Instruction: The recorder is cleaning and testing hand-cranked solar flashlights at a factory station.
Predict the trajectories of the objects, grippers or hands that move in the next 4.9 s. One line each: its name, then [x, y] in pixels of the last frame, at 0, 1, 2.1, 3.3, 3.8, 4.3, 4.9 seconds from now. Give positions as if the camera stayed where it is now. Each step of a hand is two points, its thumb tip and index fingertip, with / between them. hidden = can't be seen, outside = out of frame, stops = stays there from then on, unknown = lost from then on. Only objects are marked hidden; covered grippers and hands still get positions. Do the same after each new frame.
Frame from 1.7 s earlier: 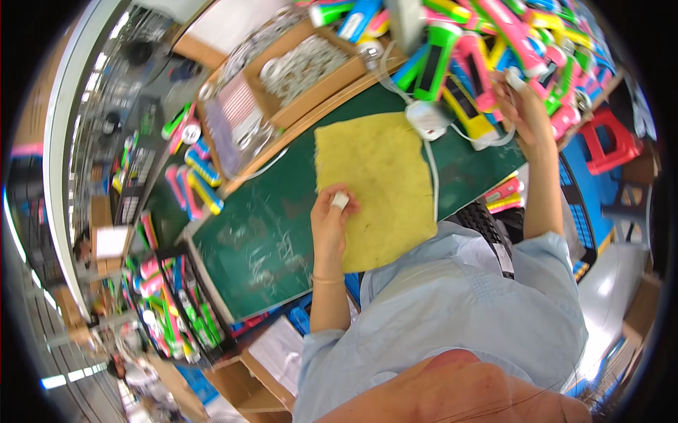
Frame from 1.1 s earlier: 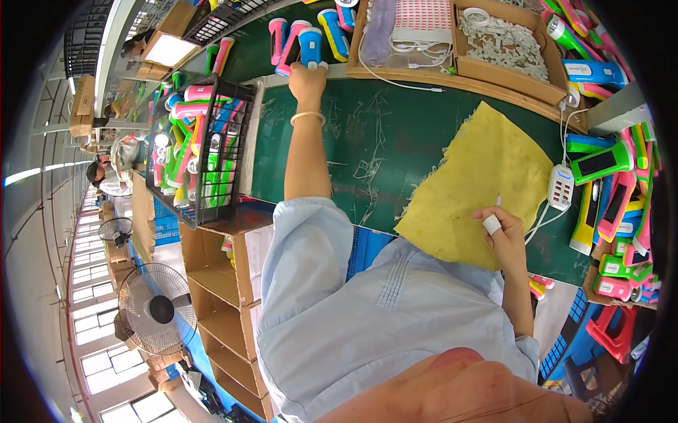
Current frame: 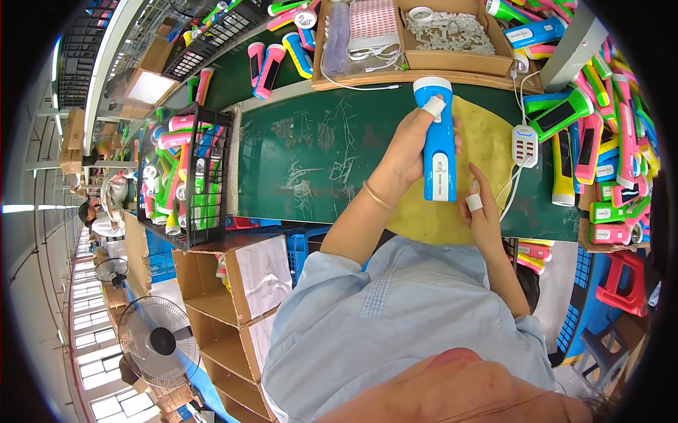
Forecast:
blue and yellow flashlight: [438, 140] [439, 170] [445, 177] [426, 167] [455, 178] [441, 163] hidden
white charging cable: [506, 185] [504, 174] [501, 175] [500, 193] [502, 174] [502, 179] [536, 76]
white USB charging hub: [524, 146] [524, 146] [524, 146] [524, 146] [524, 146] [524, 146] [515, 133]
left hand: [441, 104]/[448, 114] [439, 129]/[449, 133] [438, 151]/[434, 138] [436, 146]/[428, 138] [393, 115]/[448, 128] [384, 106]/[431, 111] [379, 99]/[390, 97]
right hand: [472, 192]/[462, 178] [467, 179]/[461, 172] [474, 187]/[463, 185] [508, 183]/[498, 151] [449, 187]/[436, 173] [439, 185]/[430, 189] [532, 3]/outside

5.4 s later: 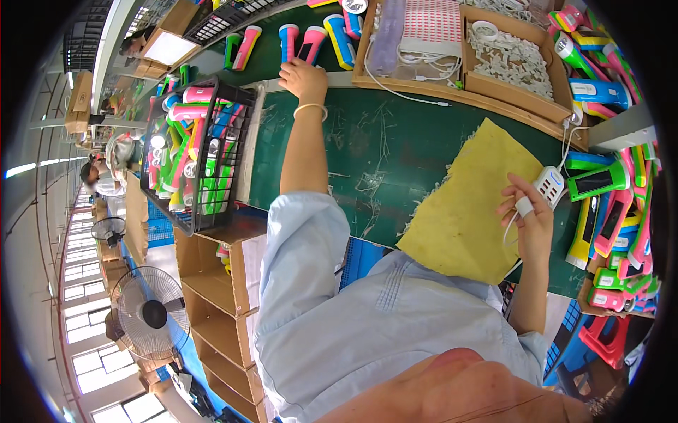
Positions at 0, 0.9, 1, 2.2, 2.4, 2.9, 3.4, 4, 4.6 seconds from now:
blue and pink flashlight: [309, 49] [470, 213] [481, 213] [489, 197] [480, 206] [463, 211] [466, 224] [473, 221] [474, 212]
white charging cable: [506, 233] [522, 231] [524, 230] [519, 214] [533, 221] [519, 247] [529, 229] [532, 227] [534, 215]
left hand: [319, 68]/[293, 63] [485, 201]/[484, 190] [495, 193]/[491, 184] [485, 151]/[500, 160] [491, 165]/[495, 171] [412, 164]/[478, 163] [473, 203]/[482, 174] [480, 221]/[476, 172] [487, 219]/[474, 175]
right hand: [521, 196]/[512, 179] [472, 237]/[473, 219] [483, 234]/[482, 217] [508, 222]/[510, 213] [498, 228]/[494, 221] [450, 286]/[463, 274] [501, 245]/[490, 243] [502, 234]/[492, 238] [497, 214]/[501, 218]

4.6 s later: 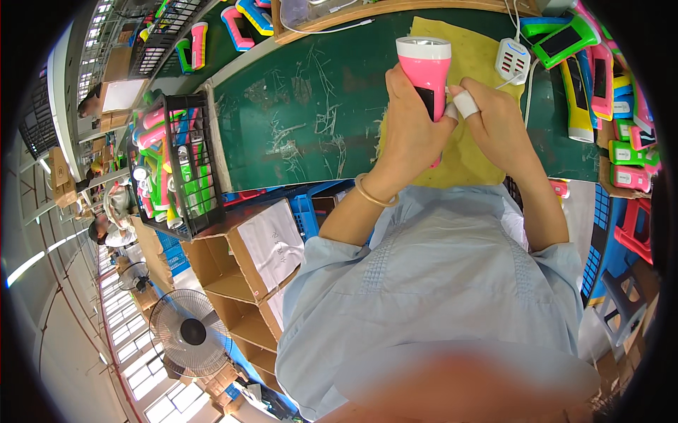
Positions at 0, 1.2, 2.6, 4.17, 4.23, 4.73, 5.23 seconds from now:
blue and pink flashlight: [426, 99] [406, 82] [489, 107] [429, 77] [434, 76] [420, 88] [320, 144]
white charging cable: [502, 85] [493, 88] [536, 156] [511, 90] [511, 93] [512, 90] [507, 108]
white USB charging hub: [513, 61] [513, 61] [481, 25] [493, 43] stops
left hand: [454, 108]/[415, 67] [328, 44]/[400, 37] [449, 138]/[440, 98] [445, 71]/[417, 41] [449, 79]/[408, 40] [417, 72]/[423, 67] [297, 141]/[304, 131]
right hand: [460, 96]/[468, 102] [420, 89]/[410, 92] [445, 92]/[470, 55] [494, 131]/[479, 126] [494, 131]/[479, 125] [485, 127]/[471, 123] [473, 125]/[461, 120]

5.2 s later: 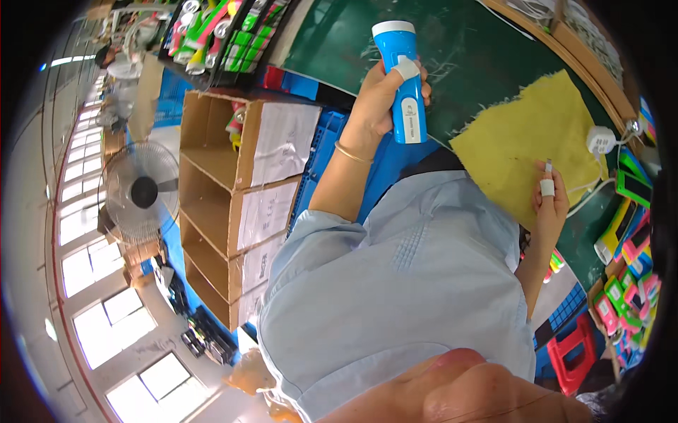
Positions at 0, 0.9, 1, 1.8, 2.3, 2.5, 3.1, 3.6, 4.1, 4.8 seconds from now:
blue and pink flashlight: [404, 82] [234, 125] [234, 125] [234, 125] [234, 125] [234, 125] [234, 125] [234, 125] [234, 125] hidden
blue and yellow flashlight: outside outside outside [538, 143] [549, 115] [548, 118] [532, 168] [522, 182] [536, 140] [546, 109]
white charging cable: [577, 188] [585, 184] [584, 184] [583, 167] [582, 190] [582, 191] [607, 181] [602, 182] [594, 187] [605, 183]
left hand: [414, 64]/[418, 61] outside outside [540, 150]/[542, 134] [574, 90]/[571, 108] [575, 96]/[576, 110] [546, 187]/[549, 160] [541, 202]/[540, 185] [569, 127]/[565, 137] [572, 110]/[564, 82]
right hand: [546, 175]/[539, 164] [549, 173]/[547, 152] [548, 169]/[544, 150] [534, 162]/[541, 149] [535, 183]/[531, 170] [535, 183]/[530, 172] [568, 139]/[565, 141] [551, 146]/[547, 146] [561, 182]/[559, 167] [580, 191]/[582, 182]

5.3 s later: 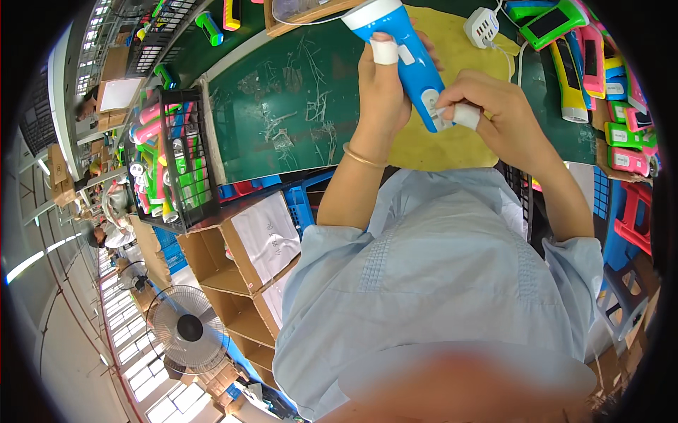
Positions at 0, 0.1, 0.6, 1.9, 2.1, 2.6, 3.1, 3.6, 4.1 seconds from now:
blue and yellow flashlight: [409, 63] [417, 66] [404, 61] [392, 88] [392, 84] [384, 94] [419, 101] [417, 100] [420, 94]
white charging cable: [509, 63] [512, 61] [510, 66] [485, 106] [480, 80] [474, 73] [471, 68] [473, 65] [469, 60]
left hand: [387, 33]/[417, 35] [391, 29]/[415, 36] [374, 30]/[410, 25] [333, 59]/[384, 43] [326, 69]/[388, 42] [356, 66]/[394, 44] [437, 104]/[411, 58] [444, 107]/[410, 70] [450, 99]/[410, 64]
right hand: [460, 110]/[447, 101] [461, 99]/[455, 91] [458, 118]/[452, 109] [448, 199]/[440, 194] [431, 154]/[443, 117] [468, 117]/[458, 123] [479, 107]/[470, 121] [448, 100]/[444, 100] [440, 89]/[458, 98]

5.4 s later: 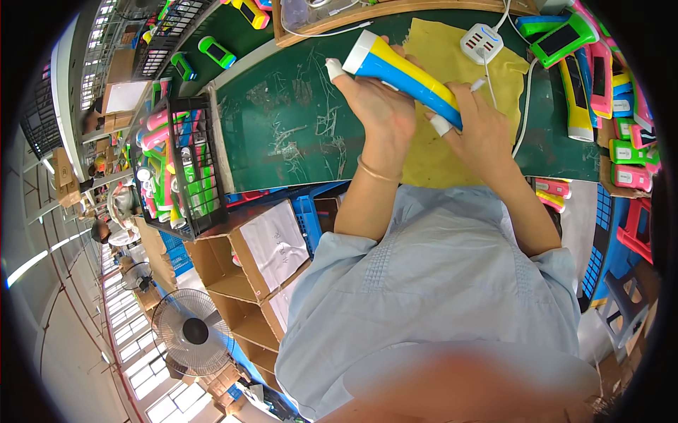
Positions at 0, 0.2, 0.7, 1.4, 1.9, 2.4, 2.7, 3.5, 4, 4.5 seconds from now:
blue and yellow flashlight: [406, 79] [399, 85] [430, 71] hidden hidden hidden hidden hidden hidden hidden
pink and yellow flashlight: [250, 12] [250, 12] [250, 12] [250, 12] [231, 31] [294, 16] [422, 81] [425, 77] [402, 62] [420, 102]
white charging cable: [490, 87] [473, 74] [484, 77] [576, 18] [506, 138] [475, 64] [496, 85] [508, 109] [486, 112] [500, 92]
white USB charging hub: [481, 43] [481, 43] [481, 43] [544, 46] [514, 63] stops
left hand: [321, 61]/[383, 37] [325, 63]/[392, 46] [341, 27]/[403, 20] [373, 52]/[387, 49] [258, 41]/[237, 46] [305, 48]/[327, 35] [413, 117]/[440, 116] [427, 48]/[431, 44] [428, 46]/[383, 26] [406, 54]/[427, 57]
right hand: [437, 113]/[454, 90] [429, 107]/[430, 85] [454, 88]/[446, 104] unknown

